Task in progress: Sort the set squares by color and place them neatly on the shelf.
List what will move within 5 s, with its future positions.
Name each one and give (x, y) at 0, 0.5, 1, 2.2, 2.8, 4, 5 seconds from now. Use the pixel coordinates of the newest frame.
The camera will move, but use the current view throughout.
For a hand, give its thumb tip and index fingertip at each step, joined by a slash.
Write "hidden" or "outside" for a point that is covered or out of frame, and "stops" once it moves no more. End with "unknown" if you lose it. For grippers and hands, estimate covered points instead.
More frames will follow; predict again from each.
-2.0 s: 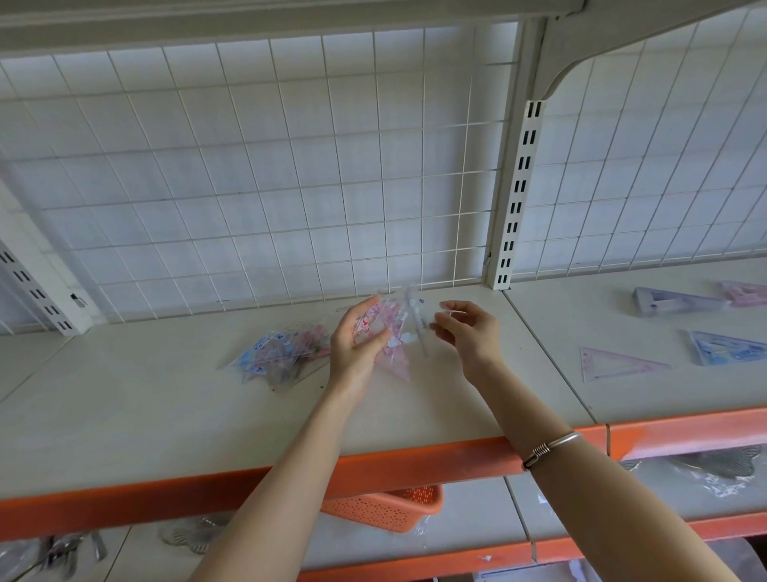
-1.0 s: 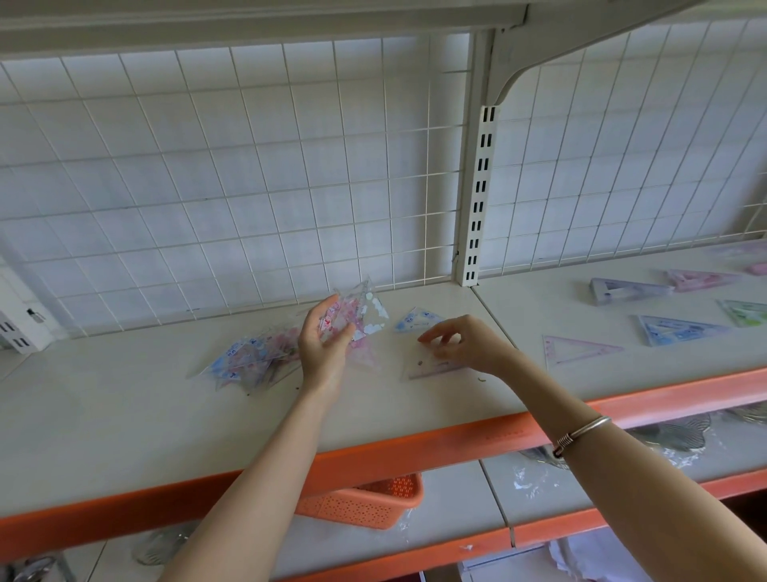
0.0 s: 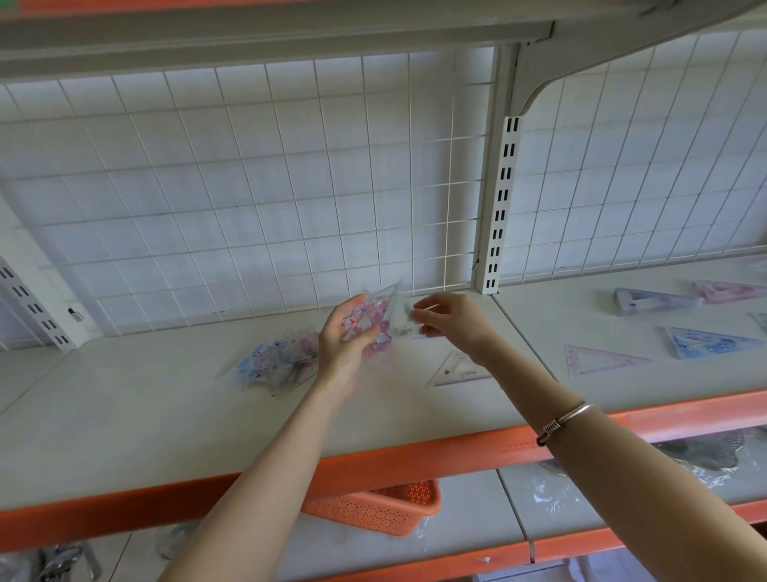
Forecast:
bunch of pink patterned set squares: (370, 320) (339, 324) (331, 330) (274, 335) (302, 325) (310, 325) (313, 319)
green patterned set square: (403, 316) (385, 308) (382, 310) (319, 340) (321, 337) (333, 341) (333, 341)
pale pink transparent set square: hidden hidden hidden hidden hidden (347, 349) (353, 371)
left hand: (380, 330)/(367, 296) (349, 328)/(332, 300) (335, 333)/(325, 305) (276, 330)/(266, 307) (309, 323)/(293, 303) (324, 330)/(294, 301) (322, 320)/(301, 290)
right hand: (413, 316)/(415, 314) (403, 303)/(402, 302) (399, 300)/(401, 303) (350, 326)/(348, 320) (352, 330)/(350, 326) (355, 340)/(360, 323) (363, 378)/(362, 351)

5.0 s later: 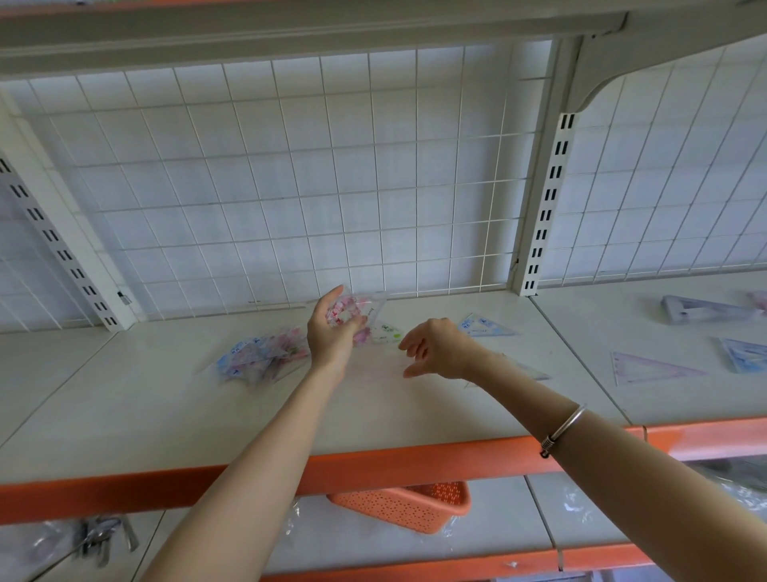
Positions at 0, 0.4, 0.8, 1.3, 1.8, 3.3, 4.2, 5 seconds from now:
bunch of pink patterned set squares: (352, 313) (351, 309) (356, 313) (370, 319) (391, 322) (430, 324) (400, 323) (418, 332)
pale pink transparent set square: (389, 366) (383, 382) (373, 386) (384, 387) stops
left hand: (362, 314)/(343, 284) (354, 311)/(338, 281) (360, 314)/(346, 283) (387, 324)/(370, 286) (414, 326)/(401, 292) (444, 327)/(432, 285) (391, 319)/(370, 274) (418, 311)/(423, 305)
right hand: (402, 374)/(400, 347) (397, 390)/(398, 365) (390, 398)/(392, 369) (413, 337)/(408, 305) (424, 347)/(410, 306) (460, 332)/(457, 300) (454, 312)/(460, 292) (425, 314)/(429, 299)

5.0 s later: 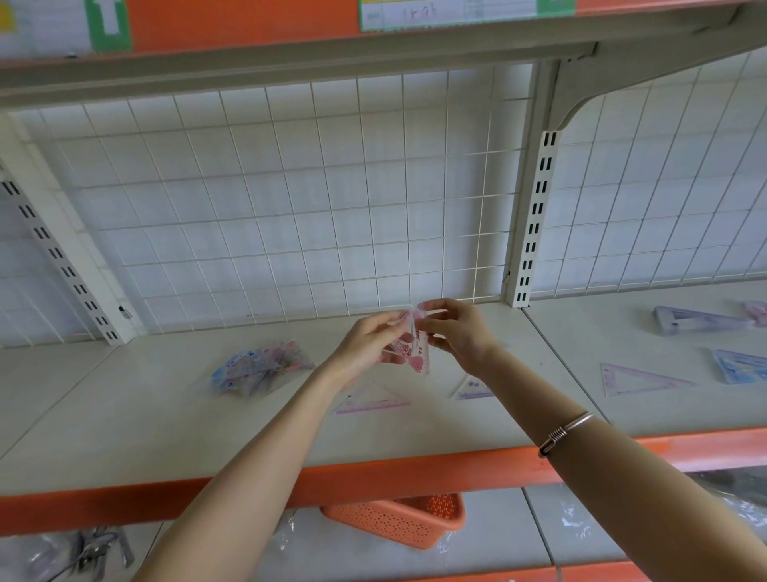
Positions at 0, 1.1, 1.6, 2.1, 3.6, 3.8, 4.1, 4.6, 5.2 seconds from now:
bunch of pink patterned set squares: (407, 344) (380, 344) (381, 338) (357, 347) (251, 361) (245, 362) (246, 361) (246, 361) hidden
pile of mixed set squares: (260, 367) (260, 367) (260, 367) (260, 367) (183, 378) (180, 378) (183, 377) stops
left hand: (407, 324)/(413, 317) (363, 333)/(371, 307) (359, 353)/(362, 298) (355, 357)/(349, 308) (223, 378)/(229, 354) (218, 379)/(226, 354) (216, 381)/(226, 354) (212, 384)/(217, 339) (184, 387)/(182, 355)
right hand: (414, 326)/(418, 312) (396, 346)/(391, 333) (402, 343)/(401, 338) (382, 354)/(352, 322) (290, 370)/(267, 347) (286, 371)/(263, 349) (286, 371)/(263, 351) (285, 369)/(261, 350) (224, 368)/(215, 356)

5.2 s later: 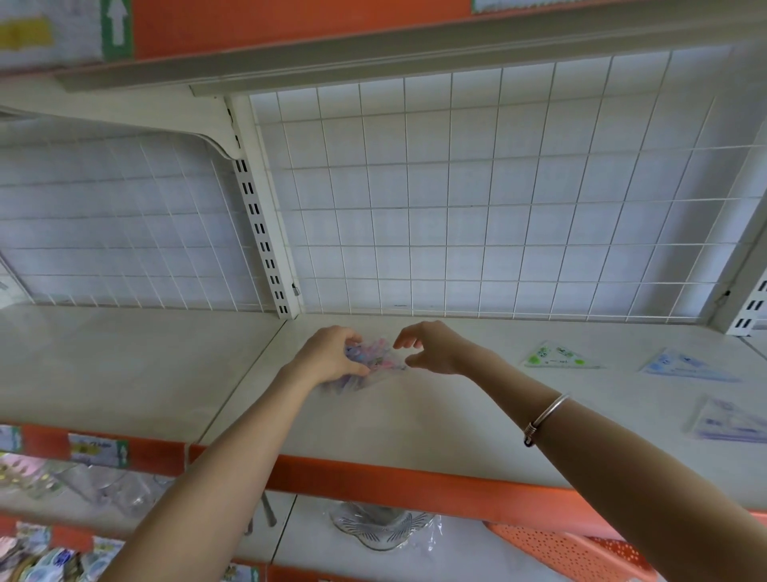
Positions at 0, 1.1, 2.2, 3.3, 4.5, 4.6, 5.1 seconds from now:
pile of mixed set squares: (358, 365) (341, 369) stops
bunch of blue patterned set squares: hidden (350, 355) (475, 325) (539, 313) (632, 331) (637, 333) (660, 338)
clear purple-edged set square: hidden hidden hidden (677, 335) (741, 350) (753, 353) outside
red-pink patterned set square: hidden hidden hidden (569, 301) hidden hidden (690, 342)
left hand: (367, 371)/(358, 338) (351, 370)/(343, 340) (491, 336)/(473, 301) (553, 325)/(534, 291) (662, 354)/(641, 317) (669, 357)/(646, 320) (678, 357)/(665, 323)
right hand: (409, 357)/(396, 344) (390, 362)/(383, 353) (502, 335)/(507, 321) (647, 319)/(650, 310) (674, 364)/(674, 338) (681, 371)/(681, 338) (748, 414)/(735, 371)

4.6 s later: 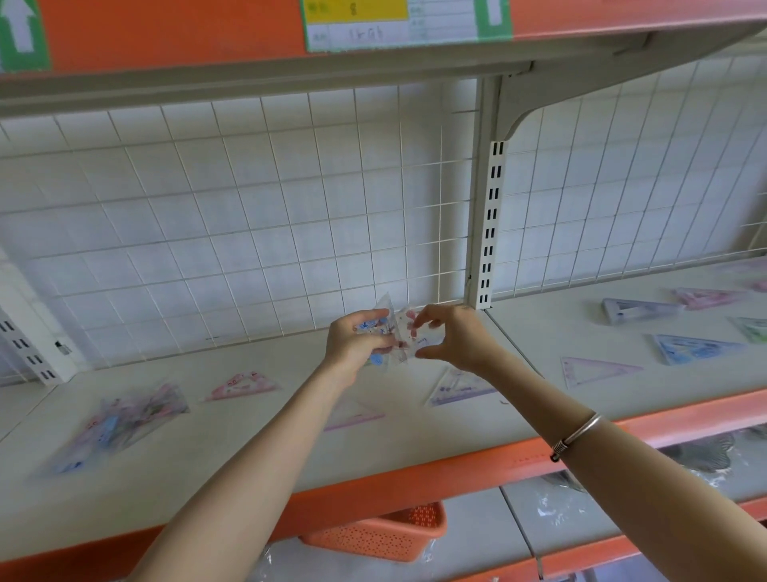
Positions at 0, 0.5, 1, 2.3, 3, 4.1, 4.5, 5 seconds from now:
bunch of blue patterned set squares: (379, 329) (403, 328) (411, 330) (321, 348) (194, 364) (213, 360) (238, 361) (268, 357)
clear purple-edged set square: (418, 335) (467, 364) (467, 381) (449, 388) stops
red-pink patterned set square: hidden (423, 327) (431, 325) (363, 341) (270, 352) hidden hidden hidden
clear purple-edged set square: hidden hidden hidden hidden hidden hidden (262, 326) (291, 316)
left hand: (400, 345)/(388, 315) (416, 342)/(406, 314) (419, 342)/(413, 314) (328, 331)/(326, 326) (178, 355)/(186, 340) (212, 356)/(200, 328) (235, 346)/(232, 340) (261, 346)/(262, 329)
right hand: (414, 354)/(413, 326) (462, 377)/(459, 343) (458, 384)/(461, 360) (355, 325)/(358, 308) (281, 372)/(278, 328) (233, 361)/(236, 355) (278, 355)/(277, 347) (308, 346)/(309, 339)

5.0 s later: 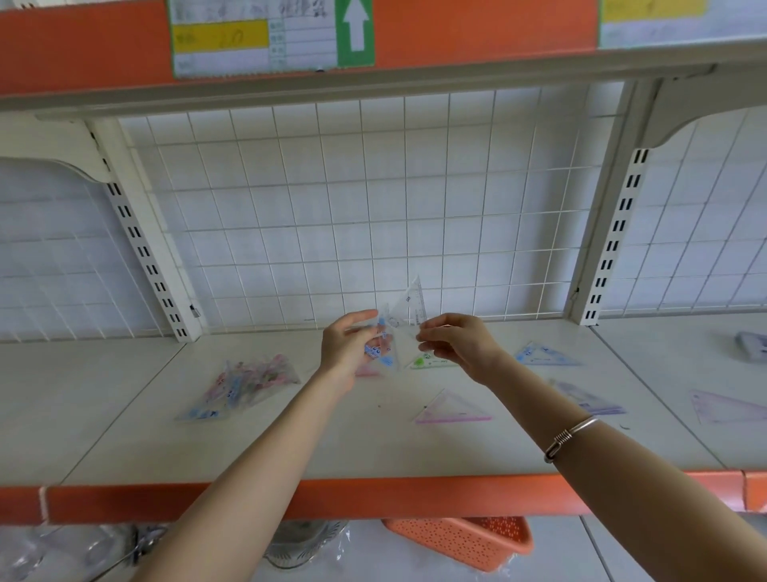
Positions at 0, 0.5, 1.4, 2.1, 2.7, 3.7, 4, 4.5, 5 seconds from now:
bunch of blue patterned set squares: (380, 343) (413, 332) (473, 336) (531, 346) (548, 343) (542, 331) (545, 339) (535, 355) (532, 360)
clear purple-edged set square: (409, 307) (437, 320) (522, 354) (572, 400) stops
left hand: (376, 332)/(376, 316) (421, 318)/(421, 315) (472, 331)/(477, 311) (525, 337)/(528, 315) (537, 334)/(533, 323) (524, 326)/(522, 318) (514, 317)/(507, 313) (495, 328)/(484, 314) (480, 334)/(469, 319)
right hand: (421, 338)/(423, 331) (453, 327)/(446, 321) (544, 372)/(545, 354) (604, 413)/(593, 394) (557, 341)/(556, 342) (544, 352)/(543, 309) (548, 357)/(547, 321) (542, 368)/(541, 343) (515, 355)/(512, 329)

